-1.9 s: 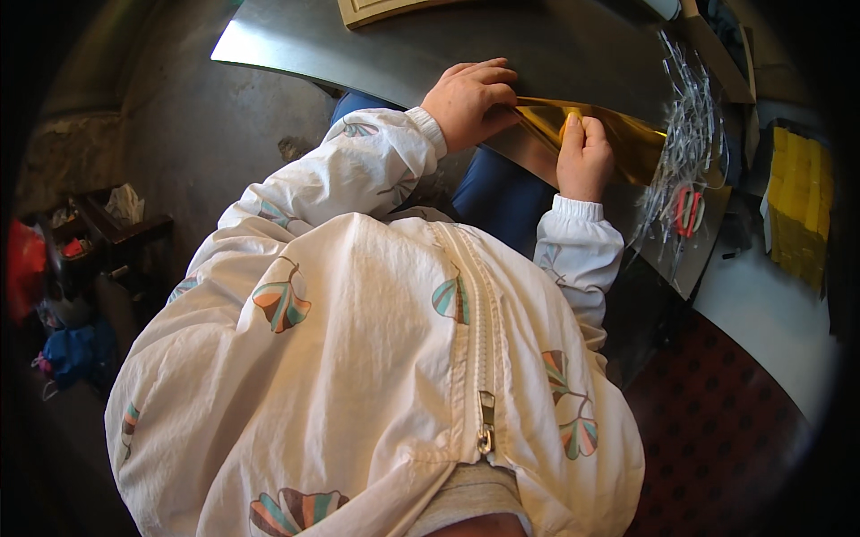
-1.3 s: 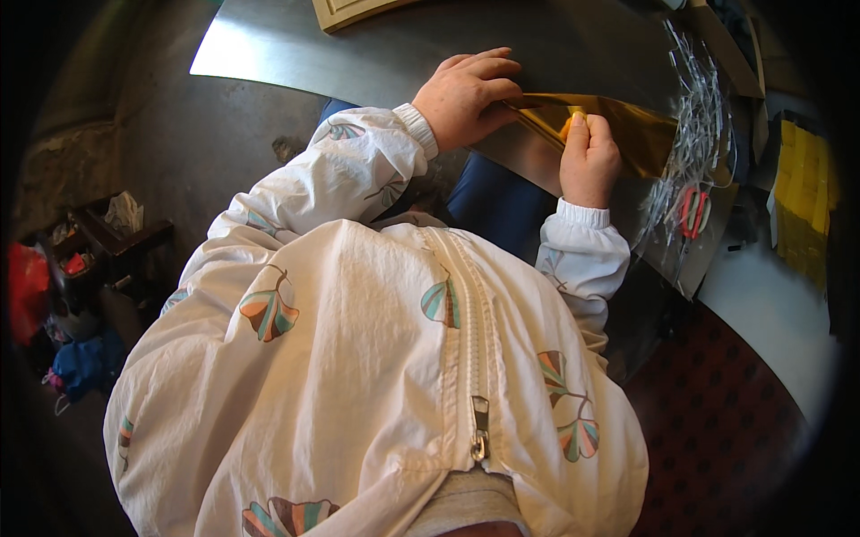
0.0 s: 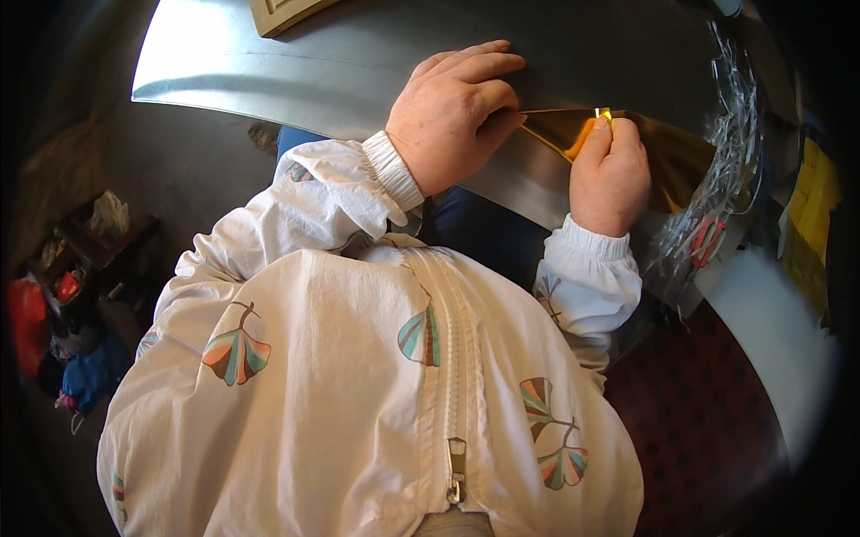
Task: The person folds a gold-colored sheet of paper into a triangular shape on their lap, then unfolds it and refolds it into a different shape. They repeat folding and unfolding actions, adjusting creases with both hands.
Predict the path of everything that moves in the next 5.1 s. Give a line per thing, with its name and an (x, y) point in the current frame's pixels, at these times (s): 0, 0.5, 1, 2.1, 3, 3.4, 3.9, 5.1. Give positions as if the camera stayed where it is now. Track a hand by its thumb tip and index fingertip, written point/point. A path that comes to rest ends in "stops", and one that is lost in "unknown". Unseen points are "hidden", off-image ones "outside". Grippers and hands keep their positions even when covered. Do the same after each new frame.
gold foil paper sheet: (626, 148) (639, 149) (639, 151) stops
left hand: (511, 114)/(504, 104) (526, 153)/(556, 133) (539, 213)/(569, 130) (534, 216)/(581, 140) (527, 225)/(578, 138) (530, 228)/(578, 137) (504, 232)/(583, 147) (518, 203)/(576, 134)
right hand: (599, 119)/(603, 132) (593, 120)/(600, 130) (595, 123)/(600, 136) (601, 123)/(602, 135) (594, 123)/(601, 132) (596, 123)/(603, 133) (594, 126)/(605, 135) (573, 216)/(619, 198)

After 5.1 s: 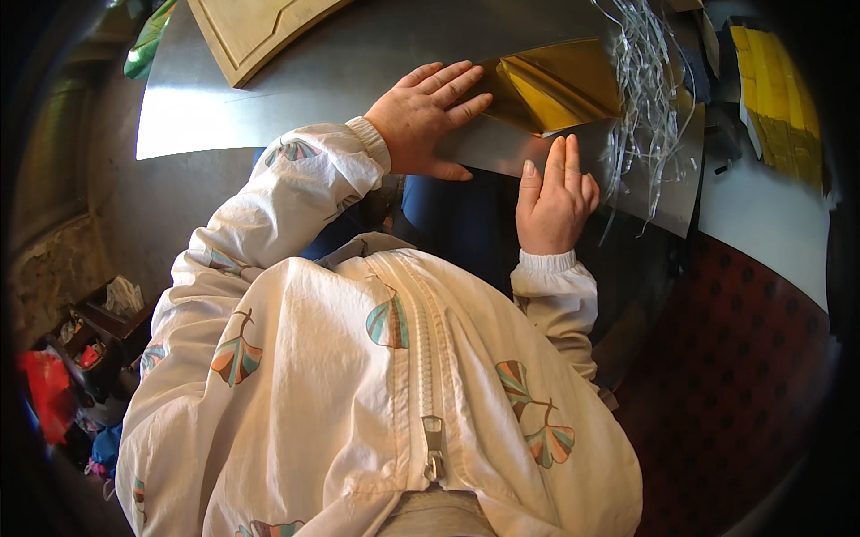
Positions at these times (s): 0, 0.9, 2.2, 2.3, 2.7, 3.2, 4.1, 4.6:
gold foil paper sheet: (551, 86) (514, 109) (464, 112) (461, 114) (463, 111) (461, 109) (469, 114) (467, 116)
left hand: (467, 168)/(490, 93) (441, 142)/(465, 123) (444, 145)/(460, 114) (441, 141)/(453, 113) (436, 112)/(444, 96) (436, 108)/(443, 87) (450, 138)/(471, 102) (474, 175)/(484, 114)
right hand: (516, 161)/(550, 131) (551, 81)/(550, 65) (487, 164)/(487, 119) (487, 156)/(486, 119) (517, 121)/(517, 116) (509, 95)/(519, 102) stops

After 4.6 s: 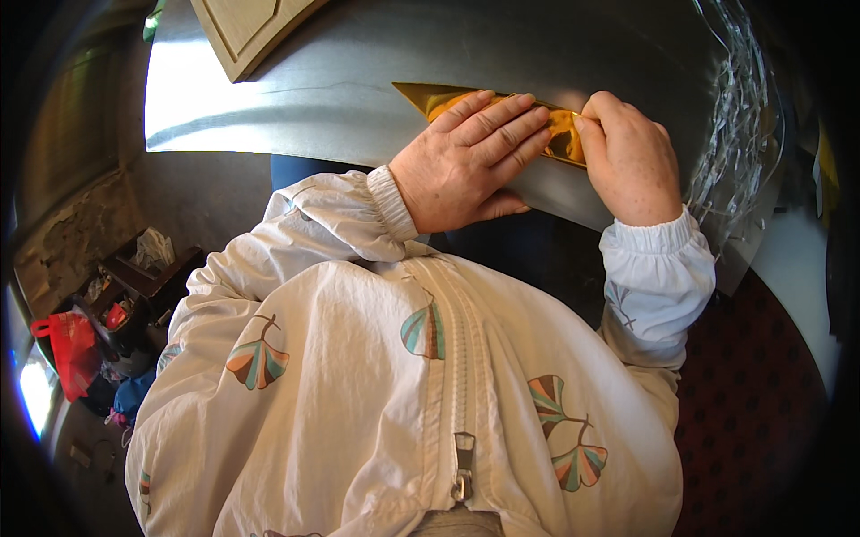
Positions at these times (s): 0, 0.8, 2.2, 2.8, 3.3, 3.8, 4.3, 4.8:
gold foil paper sheet: (527, 129) (544, 125) (530, 137) (531, 139) (540, 127) (527, 104) (508, 90) (487, 91)
left hand: (523, 205)/(549, 133) (520, 198)/(542, 126) (516, 205)/(540, 142) (513, 203)/(545, 143) (505, 192)/(540, 131) (406, 158)/(402, 84) (463, 146)/(483, 113) (449, 159)/(475, 132)
right hand: (581, 118)/(595, 122) (524, 187)/(557, 142) (538, 193)/(559, 155) (524, 188)/(547, 147) (557, 209)/(626, 165) (502, 162)/(555, 120) (513, 142)/(543, 74) (504, 139)/(492, 112)

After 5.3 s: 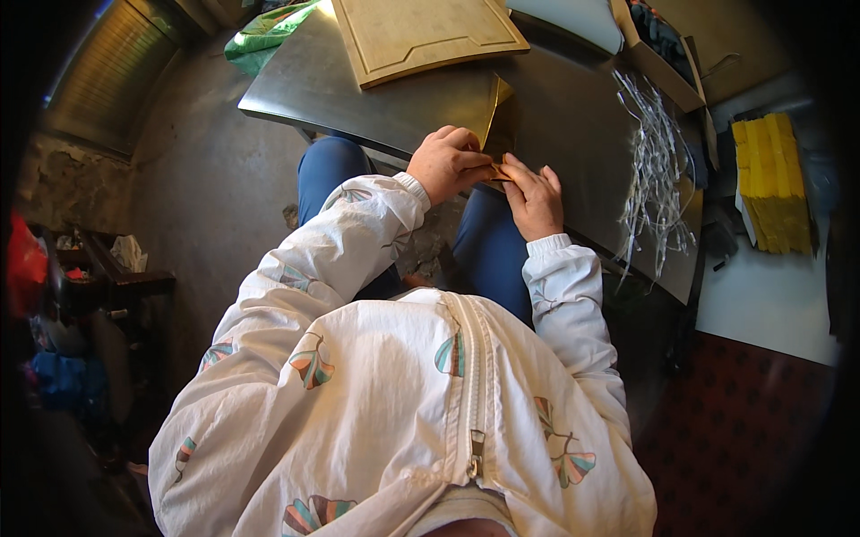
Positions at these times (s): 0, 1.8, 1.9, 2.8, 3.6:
left hand: (482, 172)/(489, 159) (480, 164)/(476, 159) (481, 164)/(477, 159) (510, 184)/(500, 168) outside
right hand: (505, 181)/(503, 165) (509, 155)/(512, 167) (509, 155)/(513, 167) (509, 154)/(513, 161) (510, 148)/(514, 158)

